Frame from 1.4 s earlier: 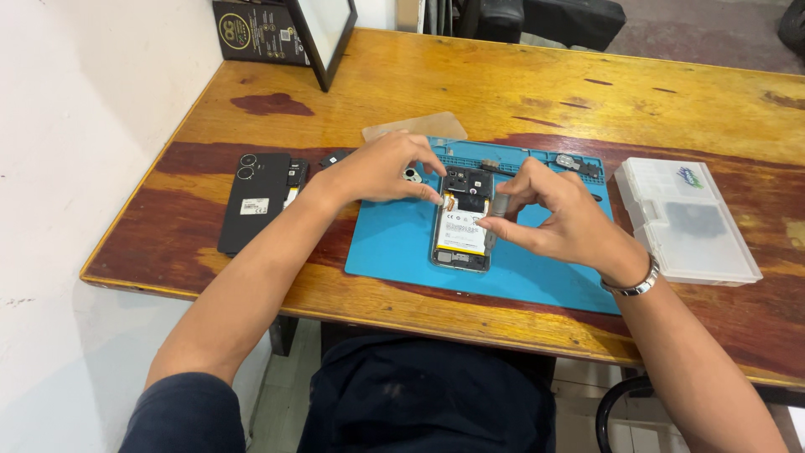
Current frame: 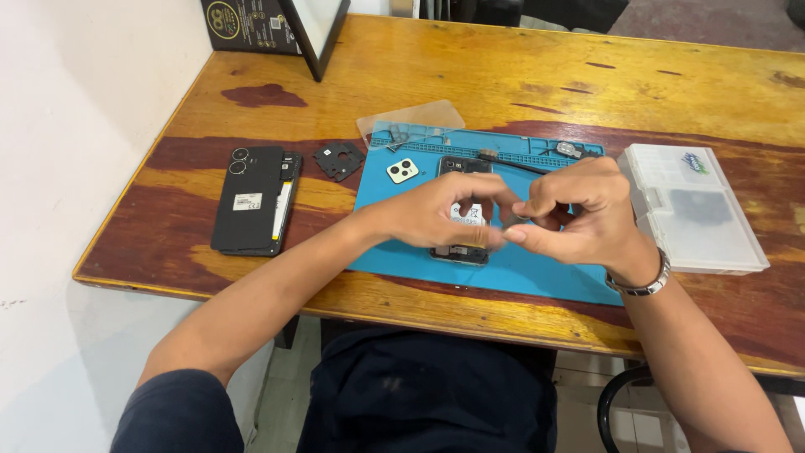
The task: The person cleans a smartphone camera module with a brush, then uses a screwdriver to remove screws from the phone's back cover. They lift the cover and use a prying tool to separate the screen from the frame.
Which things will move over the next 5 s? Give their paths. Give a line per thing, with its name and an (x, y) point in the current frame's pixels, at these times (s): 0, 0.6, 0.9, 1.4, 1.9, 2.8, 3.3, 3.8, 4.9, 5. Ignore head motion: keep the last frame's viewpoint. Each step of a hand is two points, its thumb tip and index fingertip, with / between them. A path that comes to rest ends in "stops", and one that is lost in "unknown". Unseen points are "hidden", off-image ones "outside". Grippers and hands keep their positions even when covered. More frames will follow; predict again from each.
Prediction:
silver precision screwdriver: (511, 219) (504, 225) (501, 224) (479, 222) (490, 195) (458, 210) (452, 217) (437, 217) stops
left hand: (495, 246)/(499, 225) (501, 212)/(457, 209) (486, 199)/(471, 222) (461, 137)/(461, 184) (469, 156)/(463, 189) (434, 173)/(429, 166) (438, 169)/(433, 162) (439, 181)/(440, 173) (430, 173)/(430, 164) (430, 174)/(429, 165)
right hand: (506, 227)/(546, 227) (503, 223)/(535, 225) (499, 223)/(539, 227) (478, 248)/(484, 206) (481, 208)/(497, 175) (454, 218)/(474, 185) (438, 227)/(462, 198) (431, 242)/(444, 193) (432, 235)/(443, 194) (427, 230)/(445, 185)

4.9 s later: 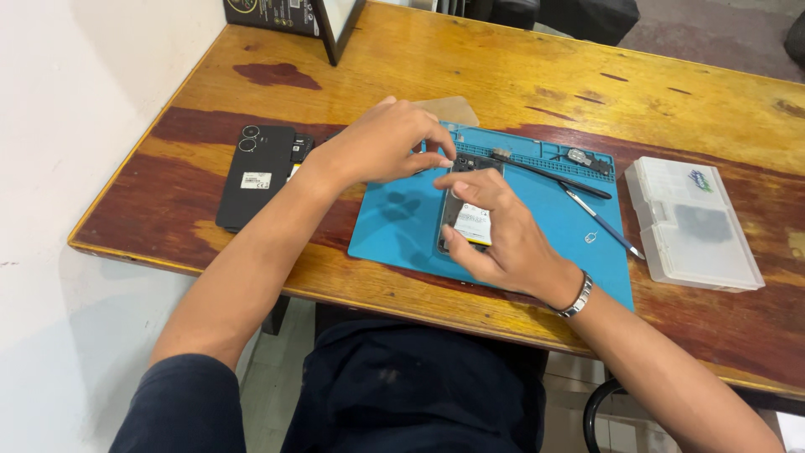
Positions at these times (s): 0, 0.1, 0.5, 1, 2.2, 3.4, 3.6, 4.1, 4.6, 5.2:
silver precision screwdriver: (453, 209) (458, 208) (465, 198) (471, 193) (457, 207) (469, 198) (475, 194) (468, 199) (483, 187) (526, 154)
left hand: (446, 166)/(446, 158) (446, 167)/(446, 158) (449, 168)/(451, 158) (442, 190)/(450, 178) (441, 190)/(445, 175) (425, 232)/(441, 202) (425, 232)/(442, 208) (427, 237)/(441, 213) (444, 241)/(453, 227) (444, 242)/(455, 226)
right hand: (445, 228)/(464, 188) (440, 224)/(466, 179) (453, 208)/(483, 166) (458, 212)/(484, 167) (449, 232)/(470, 195) (457, 217)/(483, 170) (462, 213)/(490, 165) (457, 216)/(482, 171) (471, 202)/(506, 155) (514, 161)/(563, 125)

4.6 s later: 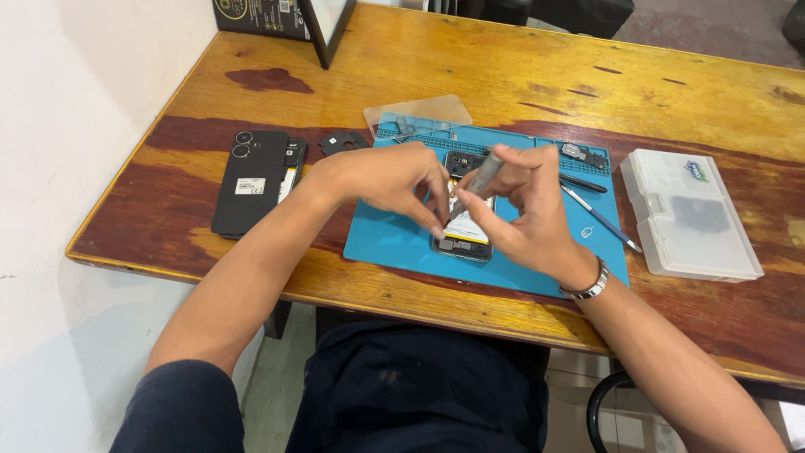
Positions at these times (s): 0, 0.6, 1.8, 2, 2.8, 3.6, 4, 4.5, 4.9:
silver precision screwdriver: (475, 186) (517, 152) (480, 189) (465, 193) (459, 198) (450, 206) stops
left hand: (438, 242)/(447, 227) (439, 243)/(449, 226) (438, 159)/(436, 153) (440, 160)/(439, 151) (442, 162)/(442, 155) (444, 200)/(458, 191) (434, 217)/(440, 206) (426, 230)/(453, 209) (459, 202)/(444, 191)
right hand: (464, 201)/(497, 153) (505, 159)/(552, 122) (474, 198)/(504, 150) (455, 210)/(480, 164) (449, 208)/(475, 164) (445, 219)/(457, 185) (468, 216)/(471, 186) (460, 222)/(472, 194) (462, 220)/(478, 196)

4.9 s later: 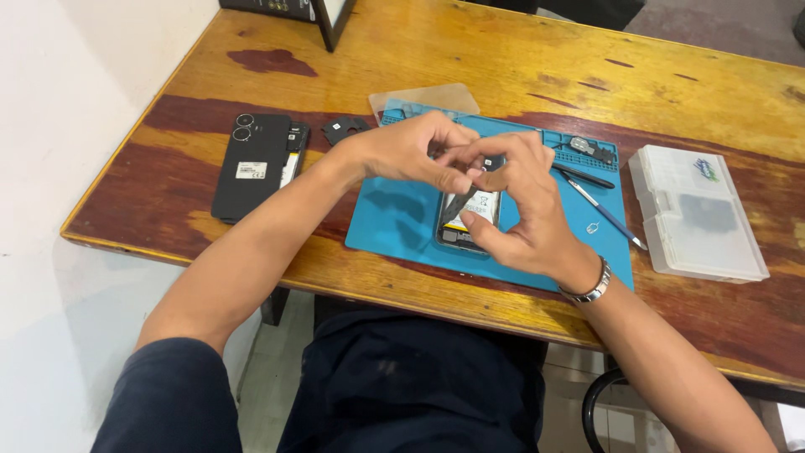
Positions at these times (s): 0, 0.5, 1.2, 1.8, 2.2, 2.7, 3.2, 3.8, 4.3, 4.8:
silver precision screwdriver: (458, 203) (457, 200) (455, 200) (495, 161) (514, 142) (477, 182) (506, 156) (556, 183) (556, 212) (563, 216)
left hand: (463, 195)/(448, 183) (450, 164)/(463, 180) (457, 122)/(437, 155) (445, 191)/(457, 190) (457, 203)/(459, 196) (431, 209)/(441, 204) (470, 214)/(459, 207) (447, 143)/(452, 137) (444, 135)/(448, 123) (445, 125)/(446, 126)
right hand: (466, 213)/(484, 188) (464, 211)/(479, 183) (449, 213)/(464, 175) (492, 164)/(532, 129) (513, 141)/(560, 117) (472, 188)/(496, 149) (499, 156)/(539, 123) (543, 184)/(542, 148) (530, 191)/(537, 165) (434, 221)/(490, 147)

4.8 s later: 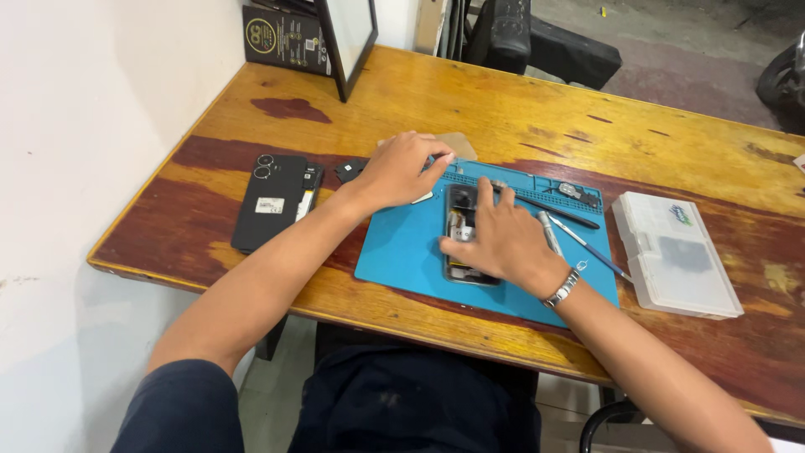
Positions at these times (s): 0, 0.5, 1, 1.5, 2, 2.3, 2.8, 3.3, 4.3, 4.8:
opened smartphone with exposed white battery: (470, 234) (507, 179) (474, 176) (456, 155) (455, 159) (457, 159) (458, 159) (469, 164) (467, 167) (458, 162)
blue-handled metal prying tool: (586, 247) (586, 247) (586, 247) (601, 229) (583, 182) (593, 182) (582, 161) (550, 168) (548, 146) (578, 164)
left hand: (450, 159)/(450, 160) (480, 167)/(474, 143) (481, 172)/(486, 165) (463, 144)/(468, 156) (465, 141)/(478, 156) (465, 143)/(478, 158) (466, 141)/(481, 158) (481, 147)/(479, 164) (484, 155)/(470, 143) (476, 151)/(473, 144)
right hand: (439, 246)/(490, 179) (508, 191)/(502, 151) (577, 222)/(585, 214) (576, 214)/(572, 207) (569, 175)/(568, 155) (577, 165)/(588, 154) (569, 145)/(590, 146) (543, 166)/(525, 163) (523, 173)/(534, 146) (548, 145)/(555, 153)

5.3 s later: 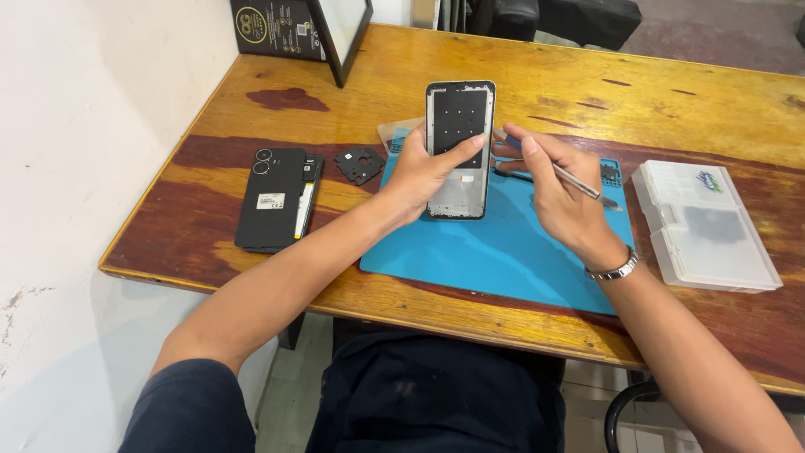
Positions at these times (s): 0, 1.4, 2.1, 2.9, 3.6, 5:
opened smartphone with exposed white battery: (458, 150) (453, 160) (449, 159) (455, 157) (436, 127) (428, 111)
blue-handled metal prying tool: (556, 167) (532, 189) (529, 208) (527, 200) (531, 212) (529, 226)
left hand: (479, 139)/(475, 125) (477, 151)/(475, 142) (472, 143)/(469, 139) (479, 148)/(476, 151) (444, 97)/(464, 101) (436, 80)/(455, 82)
right hand: (526, 141)/(508, 124) (503, 161)/(506, 182) (496, 201)/(514, 223) (489, 208)/(511, 229) (485, 179)/(485, 203) (488, 183)/(496, 188)

